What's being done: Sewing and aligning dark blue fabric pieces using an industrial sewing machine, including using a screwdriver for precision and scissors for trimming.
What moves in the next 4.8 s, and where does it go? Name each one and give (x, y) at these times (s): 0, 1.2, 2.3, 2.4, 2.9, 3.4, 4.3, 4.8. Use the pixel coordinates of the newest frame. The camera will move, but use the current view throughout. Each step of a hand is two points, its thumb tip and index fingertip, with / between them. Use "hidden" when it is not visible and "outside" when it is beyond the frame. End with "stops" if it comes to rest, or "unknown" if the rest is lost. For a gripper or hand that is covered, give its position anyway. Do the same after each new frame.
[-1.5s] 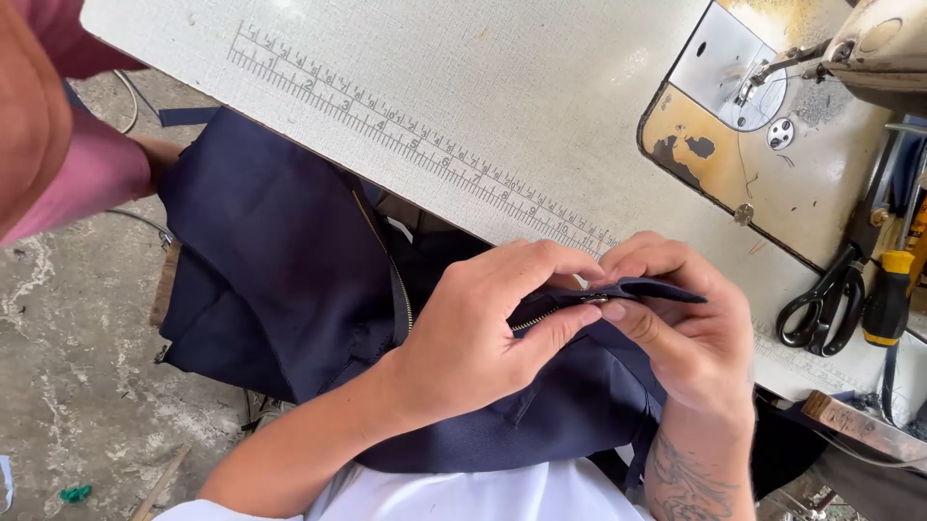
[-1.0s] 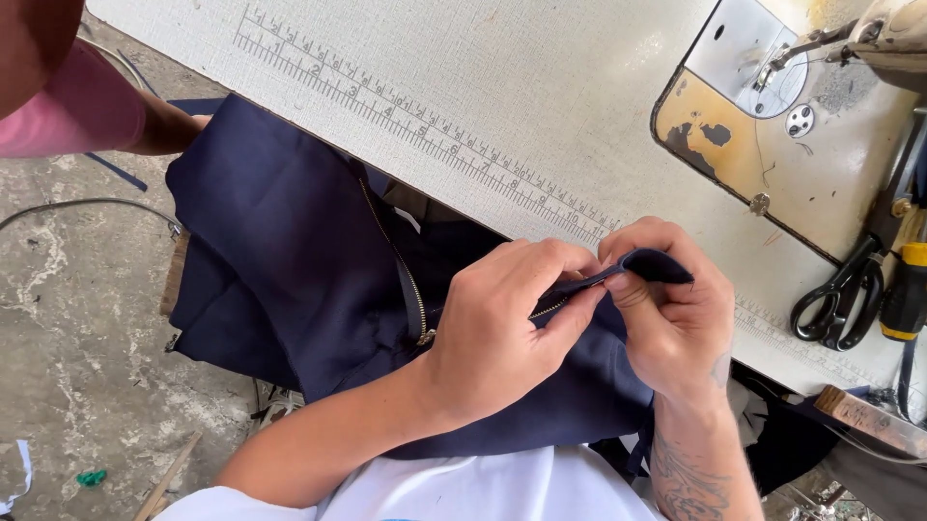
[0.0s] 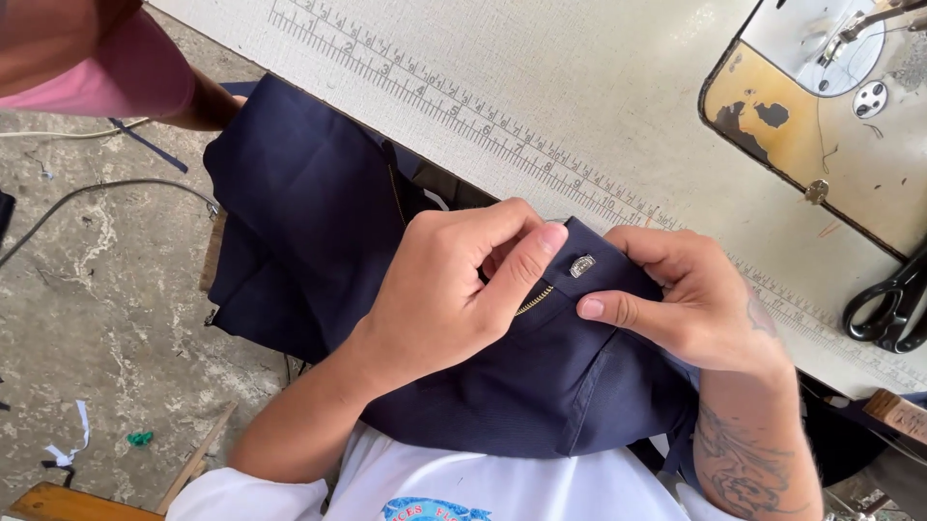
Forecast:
pronged metal trouser hook: (582, 266) (586, 253) (584, 256) (583, 253) (600, 263) stops
left hand: (556, 235)/(528, 277) (584, 275)/(569, 245) (581, 260)/(569, 252) (582, 257)/(567, 255) (588, 266)/(578, 255) (575, 274)/(576, 259) (569, 268)/(559, 253) (572, 273)/(567, 266)
right hand: (581, 304)/(585, 293) (630, 271)/(608, 210) (628, 246)/(619, 230) (628, 248)/(622, 231) (619, 270)/(621, 231) (628, 275)/(631, 247) (631, 253)/(642, 257) (627, 260)/(641, 260)

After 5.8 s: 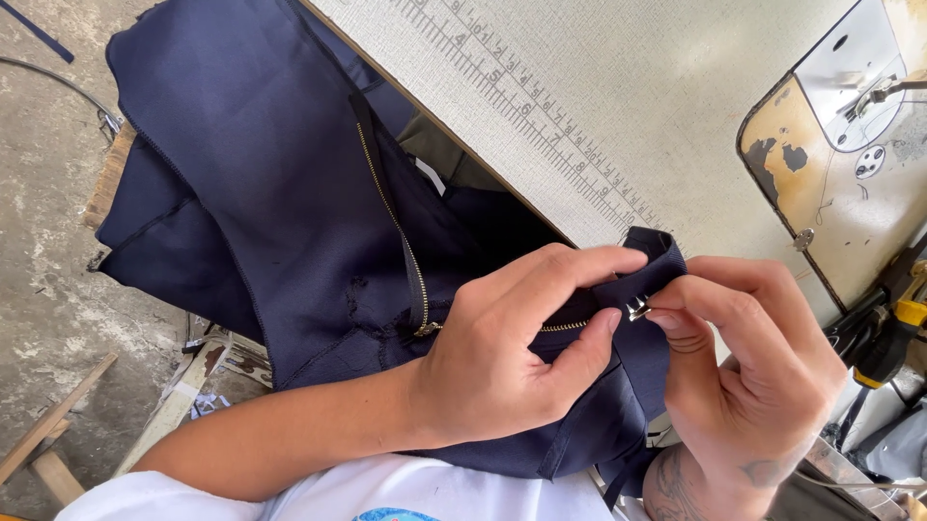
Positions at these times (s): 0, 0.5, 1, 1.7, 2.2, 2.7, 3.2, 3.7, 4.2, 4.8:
pronged metal trouser hook: (637, 308) (631, 309) (626, 311) (640, 323) (638, 326) (639, 330) (634, 330) (640, 341) (644, 342) (637, 336)
left hand: (613, 308)/(636, 257) (623, 315)/(628, 274) (613, 311)/(634, 276) (626, 325)/(620, 319) (625, 327)/(620, 321) (630, 335)/(624, 323) (628, 341)/(612, 244) (633, 346)/(635, 316) stops
right hand: (679, 279)/(661, 302) (670, 287)/(664, 304) (629, 311)/(668, 310) (657, 333)/(679, 278) (662, 328)/(658, 290) (638, 343)/(660, 299) (641, 340)/(667, 310) (677, 349)/(680, 312) (729, 310)/(707, 290) (645, 346)/(659, 316)

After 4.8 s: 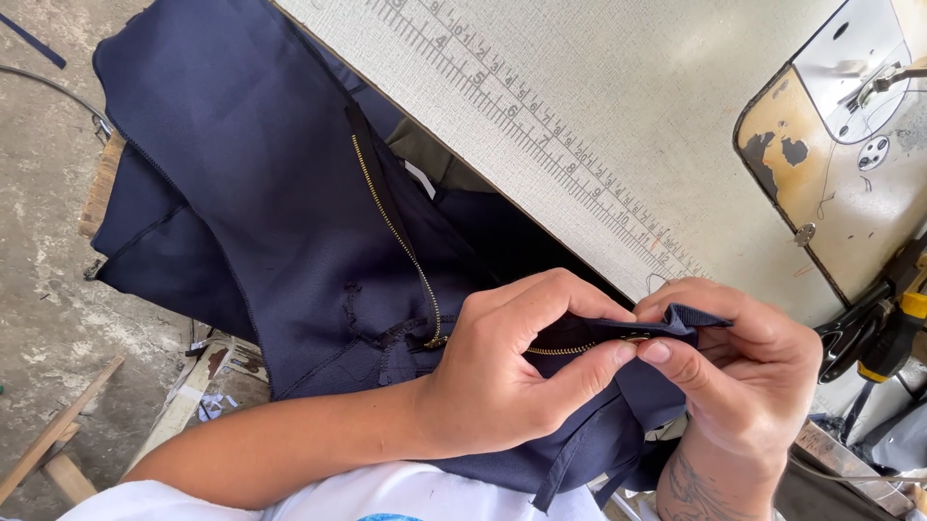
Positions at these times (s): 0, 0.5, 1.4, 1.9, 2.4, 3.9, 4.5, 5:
navy blue trousers: (362, 263) (365, 260) (385, 281) (377, 274) (433, 336) outside outside outside
pronged metal trouser hook: (634, 337) (628, 324) (616, 301) (616, 297) (539, 307) hidden hidden hidden
left hand: (633, 345)/(629, 318) (613, 339)/(612, 334) (626, 310)/(650, 243) (638, 311)/(619, 253) (540, 318)/(504, 310) (698, 234)/(725, 196) (676, 256)/(716, 178) (675, 255)/(717, 191)
right hand: (643, 346)/(658, 315) (638, 340)/(649, 322) (611, 318)/(626, 290) (611, 312)/(617, 302) (613, 337)/(613, 328) outside (731, 179)/(734, 162) (798, 235)/(797, 215)

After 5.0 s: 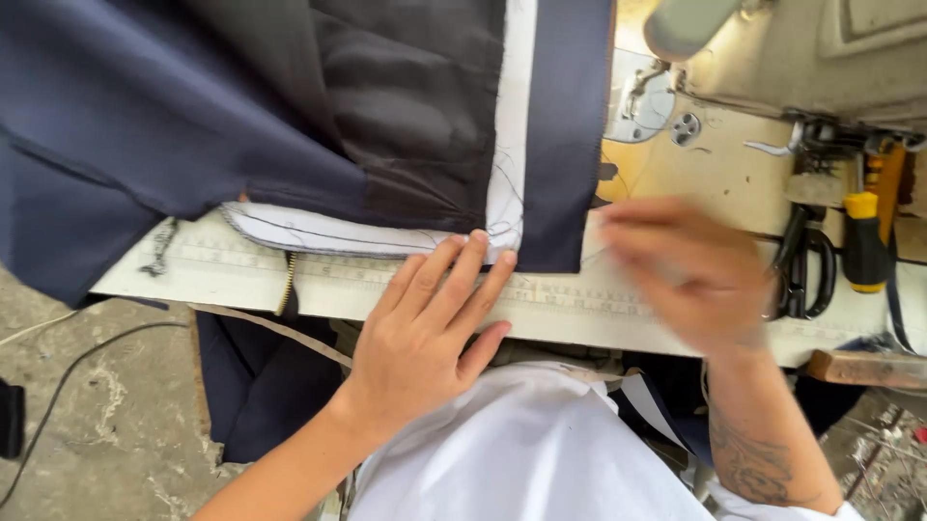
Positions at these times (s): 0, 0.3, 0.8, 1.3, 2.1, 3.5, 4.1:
small metal backing plate: (673, 209) (673, 209) hidden hidden (503, 265) (520, 257) (509, 261)
black and yellow screwdriver: (862, 217) (862, 217) (862, 217) (862, 217) (862, 217) (874, 203) (825, 378)
left hand: (508, 312)/(512, 252) (518, 320)/(518, 262) (521, 335)/(514, 273) (512, 330)/(510, 278) (510, 333)/(510, 282) (522, 331)/(520, 267) (506, 317)/(502, 273)
right hand: (616, 239)/(599, 229) (667, 206)/(686, 198) (642, 265)/(651, 262) (591, 341)/(598, 337) (513, 243)/(492, 258) (877, 198)/(878, 191) (899, 395)/(876, 387)

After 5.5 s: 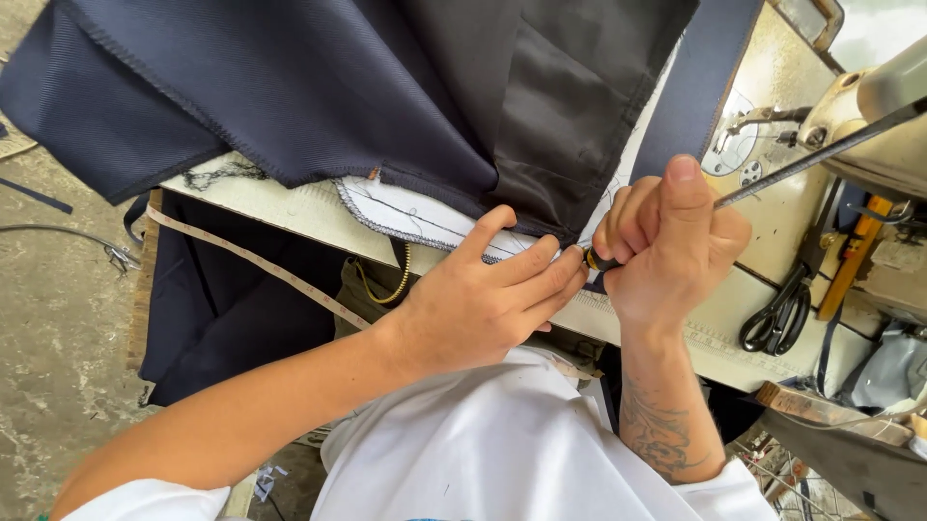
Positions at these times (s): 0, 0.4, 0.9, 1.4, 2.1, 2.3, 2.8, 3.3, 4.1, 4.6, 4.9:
black and yellow screwdriver: (674, 221) (690, 262) (641, 346) (620, 245) (631, 322) (646, 341) (642, 390) (725, 387) (691, 333) (652, 322) (690, 367)
left hand: (558, 295)/(577, 268) (555, 312)/(578, 271) (548, 304)/(558, 275) (543, 307)/(558, 276) (541, 325)/(564, 269) (549, 321)/(558, 268) (555, 320)/(565, 279) (548, 322)/(569, 275) (546, 321)/(577, 272) (545, 264)/(553, 270) (563, 277)/(559, 267)
right hand: (687, 163)/(666, 251) (703, 194)/(684, 259) (670, 275)/(654, 314) (639, 147)/(641, 228) (728, 203)/(658, 239) (711, 254)/(653, 295) (689, 355)/(638, 368) (820, 335)/(739, 359) (766, 286)/(723, 277) (624, 388)/(606, 374) (626, 404)/(607, 396)

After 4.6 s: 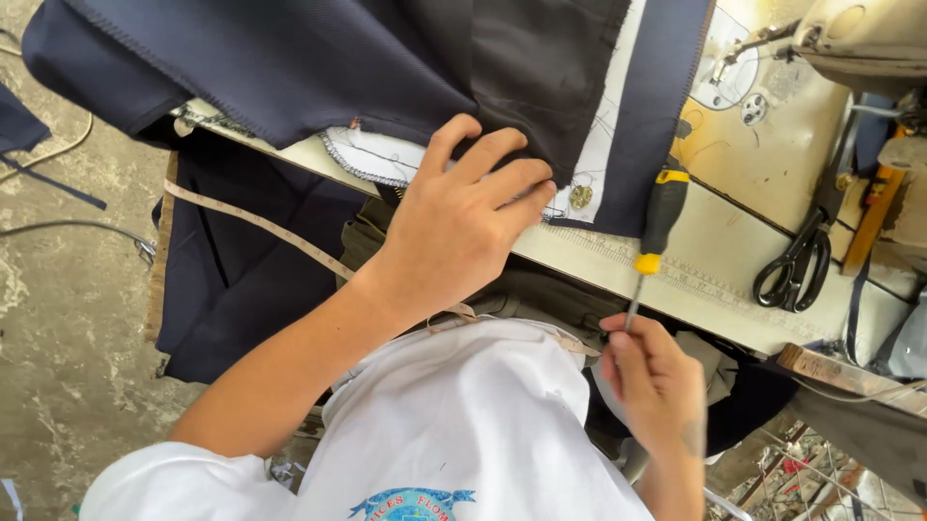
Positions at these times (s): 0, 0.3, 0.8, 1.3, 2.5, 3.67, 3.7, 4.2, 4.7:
black and yellow screwdriver: (652, 253) (681, 279) (725, 324) (696, 321) (686, 325) (628, 244) (634, 250) (718, 268) (762, 278)
left hand: (535, 185)/(544, 193) (555, 202)/(550, 190) (552, 200)/(547, 195) (553, 200)/(548, 194) (555, 201)/(548, 194) (562, 196)/(562, 189) (562, 197)/(563, 189) (563, 191)/(563, 188) (553, 190)/(554, 189)
right hand: (630, 339)/(612, 327) (628, 345)/(610, 343) (627, 347)/(599, 342) (611, 348)/(582, 351) (600, 340)/(575, 367) (615, 326)/(582, 309) (633, 331)/(609, 311) (815, 286)/(765, 281) (827, 336)/(788, 302)

